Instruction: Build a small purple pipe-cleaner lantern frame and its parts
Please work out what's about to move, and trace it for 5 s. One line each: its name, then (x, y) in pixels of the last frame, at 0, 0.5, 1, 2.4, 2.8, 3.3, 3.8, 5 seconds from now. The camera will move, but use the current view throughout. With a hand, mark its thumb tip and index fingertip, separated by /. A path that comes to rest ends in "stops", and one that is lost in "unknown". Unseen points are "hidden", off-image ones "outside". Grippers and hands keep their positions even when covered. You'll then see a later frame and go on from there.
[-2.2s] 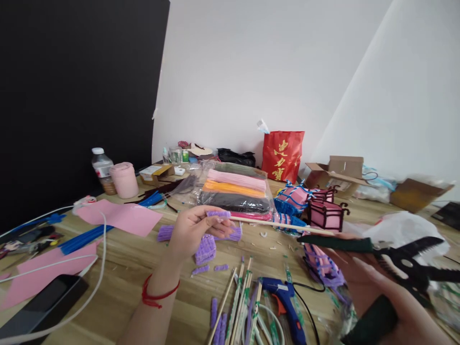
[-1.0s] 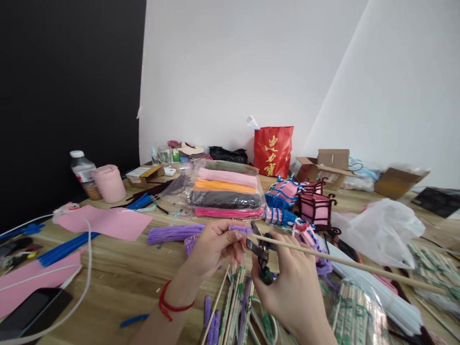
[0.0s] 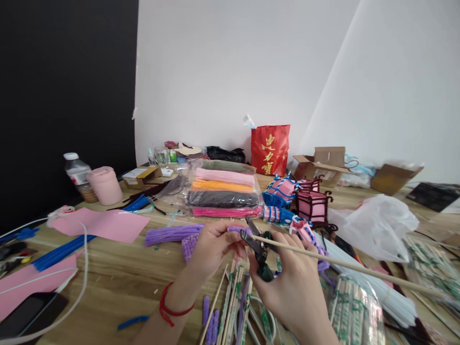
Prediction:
green-handled wire cutters: (261, 255) (262, 256) (262, 256) (260, 256) (256, 256) (257, 257) (257, 257) (251, 261)
long wooden stick: (338, 262) (338, 258) (340, 256) (288, 222) (280, 215) (280, 222) (280, 220) (265, 216)
short purple pipe-cleaner piece: (236, 230) (237, 231) (238, 232) (247, 229) (243, 226) (244, 229) (245, 229) (232, 236)
left hand: (241, 233)/(245, 234) (245, 234)/(249, 238) (244, 235)/(249, 240) (240, 230)/(237, 248) (238, 229)/(237, 246) (238, 231)/(235, 248) (239, 231)/(234, 248) (231, 232)/(240, 253)
right hand: (256, 260)/(263, 239) (256, 259)/(261, 237) (258, 262)/(264, 241) (245, 265)/(247, 266) (241, 263)/(246, 269) (243, 267)/(247, 271) (244, 267)/(247, 270) (238, 272)/(244, 279)

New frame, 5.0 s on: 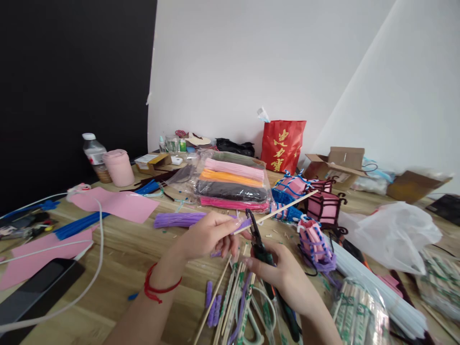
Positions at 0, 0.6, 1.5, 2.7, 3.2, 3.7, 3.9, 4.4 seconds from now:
green-handled wire cutters: (261, 253) (265, 256) (257, 261) hidden (256, 271) (253, 268) (253, 266) (249, 267)
long wooden stick: (279, 210) (261, 206) (250, 211) (257, 226) (261, 228) (260, 223) (257, 222) (249, 220)
short purple pipe-cleaner piece: (243, 226) (247, 225) (238, 235) (235, 249) (235, 246) (232, 245) (231, 243) (225, 242)
left hand: (243, 223)/(250, 244) (252, 231)/(244, 252) (254, 249)/(245, 269) (242, 266)/(229, 282) (242, 263)/(226, 273) (239, 260)/(224, 270) (237, 259)/(222, 271) (231, 256)/(218, 269)
right hand: (247, 262)/(253, 270) (252, 268)/(256, 271) (250, 272)/(251, 268) unknown

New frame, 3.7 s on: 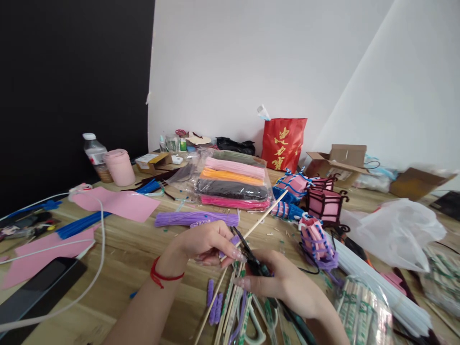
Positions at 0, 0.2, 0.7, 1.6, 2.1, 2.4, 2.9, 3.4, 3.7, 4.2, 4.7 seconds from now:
green-handled wire cutters: (254, 265) (254, 263) (250, 264) (283, 242) (270, 239) (254, 243) (251, 253) (272, 276) (271, 280) (253, 290) (249, 290)
long wooden stick: (260, 220) (257, 218) (250, 217) (294, 204) (291, 207) (282, 214) (277, 223) (290, 250) (293, 255) (272, 259) (268, 254)
short purple pipe-cleaner piece: (233, 242) (231, 240) (226, 239) hidden hidden hidden hidden (233, 253) stops
left hand: (240, 257)/(225, 267) (237, 256)/(223, 268) (232, 253)/(218, 266) (245, 248)/(230, 261) (257, 323)/(265, 248) (267, 338)/(267, 246) unknown

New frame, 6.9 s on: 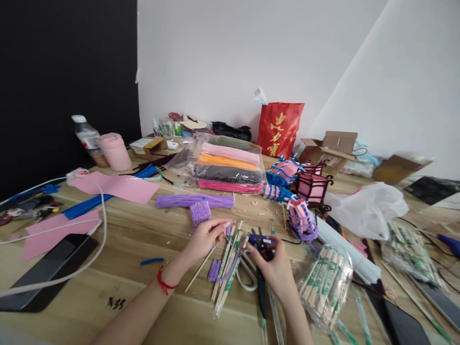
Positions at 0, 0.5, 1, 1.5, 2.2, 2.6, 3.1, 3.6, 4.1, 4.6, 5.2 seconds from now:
green-handled wire cutters: (262, 257) (246, 260) (246, 260) (246, 260) (246, 260) (246, 260) (247, 261) (242, 261) (251, 251) (263, 267) (229, 281)
long wooden stick: hidden (282, 213) (278, 214) (260, 213) (219, 252) (220, 255) (217, 255) (218, 264) (218, 265) (219, 253) (232, 246)
short cut wooden stick piece: (221, 233) (221, 234) (222, 238) (219, 233) (214, 232) (214, 233) (211, 232) (219, 243) (215, 233) (209, 228) (215, 232)
left hand: (226, 226)/(231, 224) (226, 234)/(221, 235) (227, 239)/(222, 241) (223, 234)/(221, 235) (222, 233)/(225, 230) (222, 234)/(223, 233) (217, 229)/(219, 230) (226, 243)/(227, 247) (220, 235)/(222, 236) (211, 226)/(210, 226) (212, 228)/(211, 228)
right hand: (253, 248)/(267, 237) (273, 226)/(276, 227) (271, 222)/(276, 220) (257, 231)/(258, 239) (221, 282)/(225, 293) (222, 282)/(227, 293) (262, 267)/(263, 263) (249, 265)/(252, 268) (268, 282)/(255, 257) (274, 308)/(252, 273) (227, 298)/(235, 268)

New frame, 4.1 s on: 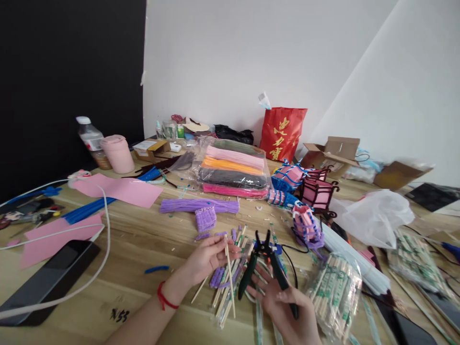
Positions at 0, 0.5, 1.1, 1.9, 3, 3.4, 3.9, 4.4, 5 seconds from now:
green-handled wire cutters: (264, 261) (277, 278) (240, 291) (240, 278) (241, 277) (252, 279) (255, 283) (255, 282) (247, 276)
long wooden stick: (230, 275) (230, 263) (243, 255) (248, 254) (238, 252) (233, 249) (228, 246) (226, 243) (229, 234)
left hand: (230, 243)/(231, 243) (221, 233)/(219, 233) (221, 235)/(220, 235) (228, 240)/(227, 243) (229, 239)/(227, 245) (221, 232)/(224, 242) (225, 254)/(227, 252) (225, 252)/(224, 256) (236, 248)/(233, 254)
right hand: (283, 294)/(267, 267) (291, 323)/(264, 284) (239, 310)/(244, 276) (231, 306)/(240, 264) (235, 309)/(236, 270) (256, 314)/(250, 286) (268, 322)/(256, 293) (266, 310)/(252, 286) (271, 308)/(243, 273)

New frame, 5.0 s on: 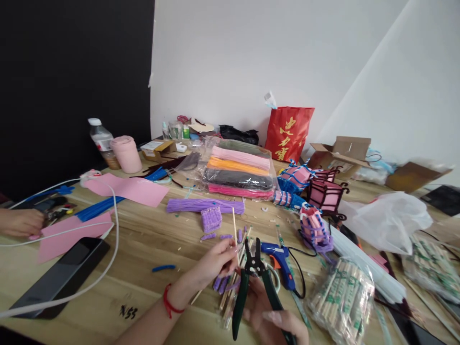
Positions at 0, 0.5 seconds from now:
green-handled wire cutters: (254, 278) (265, 277)
right hand: (280, 312)/(250, 275) (290, 312)/(265, 268)

